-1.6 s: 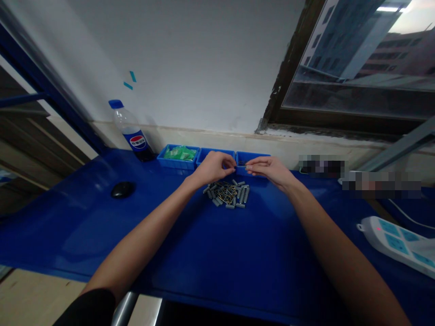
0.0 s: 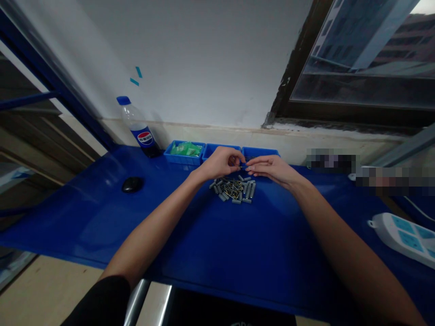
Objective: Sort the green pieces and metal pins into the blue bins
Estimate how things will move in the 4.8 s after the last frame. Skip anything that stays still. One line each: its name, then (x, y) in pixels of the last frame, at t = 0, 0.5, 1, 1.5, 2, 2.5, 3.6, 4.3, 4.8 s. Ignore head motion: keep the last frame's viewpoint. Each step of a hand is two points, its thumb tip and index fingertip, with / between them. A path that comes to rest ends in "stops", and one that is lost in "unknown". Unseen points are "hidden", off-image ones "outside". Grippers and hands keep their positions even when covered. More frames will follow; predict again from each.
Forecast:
metal screw: hidden hidden hidden (237, 169) (245, 164) (259, 159) hidden hidden hidden
left hand: (239, 169)/(244, 164) (242, 170)/(243, 166) (231, 183)/(238, 181) (233, 171)/(241, 168) (243, 166)/(243, 162) (221, 172)/(229, 172) (224, 174)/(230, 174) (222, 174)/(229, 173) (243, 166)/(245, 164)
right hand: (250, 169)/(247, 166) (251, 168)/(249, 165) (256, 161)/(254, 157) (256, 162)/(253, 159) (250, 168)/(248, 164) (260, 156)/(260, 153) (257, 159)/(255, 157) (255, 160)/(254, 159) (250, 169)/(247, 165)

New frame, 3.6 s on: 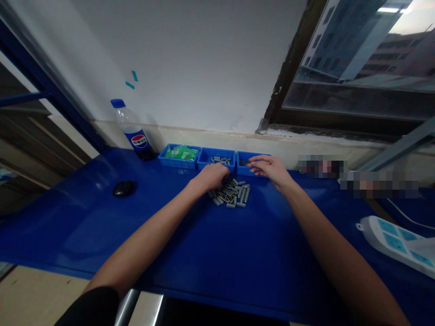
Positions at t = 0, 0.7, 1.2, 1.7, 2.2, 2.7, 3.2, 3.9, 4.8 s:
metal screw: hidden hidden (238, 172) (243, 170) (253, 163) hidden hidden hidden hidden
metal screw: hidden hidden hidden hidden hidden (231, 172) (240, 171) (251, 164) hidden
left hand: (219, 178)/(225, 178) (217, 178)/(224, 177) (238, 171)/(239, 168) (239, 171)/(242, 165) (218, 182)/(228, 183) (226, 174)/(238, 172) (239, 171)/(240, 163) (219, 183)/(228, 181) (219, 184)/(227, 178)
right hand: (251, 163)/(250, 161) (250, 164)/(248, 163) (245, 173)/(242, 169) (245, 172)/(244, 169) (254, 160)/(255, 155) (251, 162)/(252, 158) (245, 173)/(243, 168) (253, 162)/(253, 158) (250, 165)/(249, 163)

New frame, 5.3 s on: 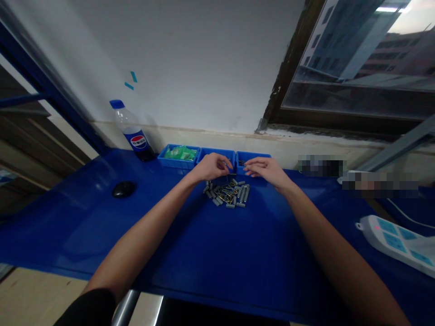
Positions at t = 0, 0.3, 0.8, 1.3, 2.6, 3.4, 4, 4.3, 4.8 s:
gray wall plug: hidden (240, 181) (242, 173) (241, 172) (247, 165) (228, 162) hidden hidden hidden
left hand: (227, 174)/(232, 170) (232, 173)/(234, 168) (231, 178)/(233, 177) (234, 175)/(234, 176) (223, 183)/(228, 180) (227, 163)/(229, 160) (217, 178)/(224, 177) (211, 183)/(218, 180) (221, 177)/(224, 175)
right hand: (247, 167)/(245, 167) (240, 176)/(237, 173) (241, 175)/(240, 172) (243, 171)/(243, 169) (248, 164)/(247, 163) (239, 174)/(240, 172) (240, 174)/(240, 173) (240, 177)/(238, 176) (239, 179)/(237, 177)

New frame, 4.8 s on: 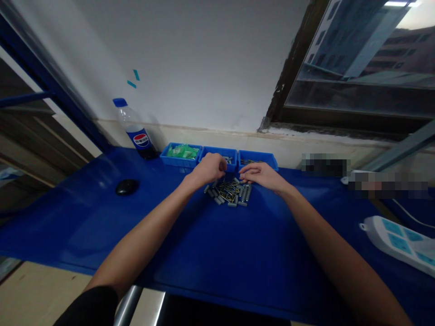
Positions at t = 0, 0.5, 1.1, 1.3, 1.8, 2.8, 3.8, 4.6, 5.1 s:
gray wall plug: (242, 179) (240, 169) (229, 161) hidden hidden hidden hidden hidden hidden
gray wall plug: hidden hidden hidden hidden (237, 182) (227, 160) hidden hidden hidden
gray wall plug: hidden hidden hidden hidden hidden (232, 182) (242, 172) (226, 156) hidden
left hand: (223, 175)/(226, 173) (241, 171)/(239, 168) (228, 158)/(230, 158) (232, 162)/(235, 163) (229, 182)/(236, 183) (227, 161)/(228, 158) (232, 171)/(235, 169) (225, 157)/(227, 155) (233, 166)/(236, 166)
right hand: (241, 178)/(239, 176) (241, 174)/(241, 170) (241, 182)/(238, 180) (243, 181)/(239, 179) (241, 183)/(237, 179) (233, 179)/(231, 181) (241, 172)/(241, 172) (243, 175)/(245, 172) (247, 184)/(243, 183)

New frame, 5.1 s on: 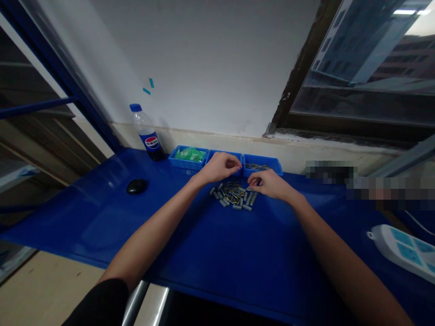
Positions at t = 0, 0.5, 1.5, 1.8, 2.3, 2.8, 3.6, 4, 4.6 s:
gray wall plug: (249, 188) (251, 180) (231, 161) hidden hidden hidden hidden hidden hidden
gray wall plug: hidden (255, 195) (255, 195) (255, 194) (258, 190) (252, 169) (230, 161) hidden hidden
gray wall plug: hidden hidden hidden hidden hidden hidden hidden (244, 189) (246, 176)
left hand: (238, 169)/(242, 170) (239, 170)/(241, 171) (231, 161)/(232, 159) (236, 167)/(239, 166) (239, 169)/(243, 169) (248, 172)/(250, 170) (230, 159)/(231, 157) (234, 164)/(238, 164) (243, 170)/(245, 169)
right hand: (252, 187)/(248, 187) (253, 185)/(246, 181) (252, 182)/(250, 178) (258, 199)/(253, 193) (261, 195)/(256, 192) (255, 175)/(257, 170) (247, 189)/(247, 187) (246, 191)/(243, 190) (247, 181)/(248, 177)

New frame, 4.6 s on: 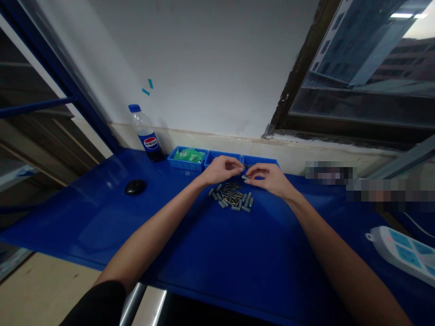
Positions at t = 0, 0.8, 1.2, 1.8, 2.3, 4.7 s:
gray wall plug: (245, 177) (230, 163) hidden hidden hidden hidden
gray wall plug: (249, 196) (249, 196) (247, 196) (251, 186) (246, 175) hidden
left hand: (242, 171)/(244, 170) (228, 159)/(230, 155) (239, 176)/(242, 175) (240, 178)/(243, 177) (243, 173)/(245, 171) (226, 185)/(231, 184)
right hand: (246, 182)/(247, 178) (255, 195)/(249, 191) (255, 199)/(248, 196) (253, 190)/(254, 187) (245, 177)/(248, 173) (291, 179)/(289, 154)

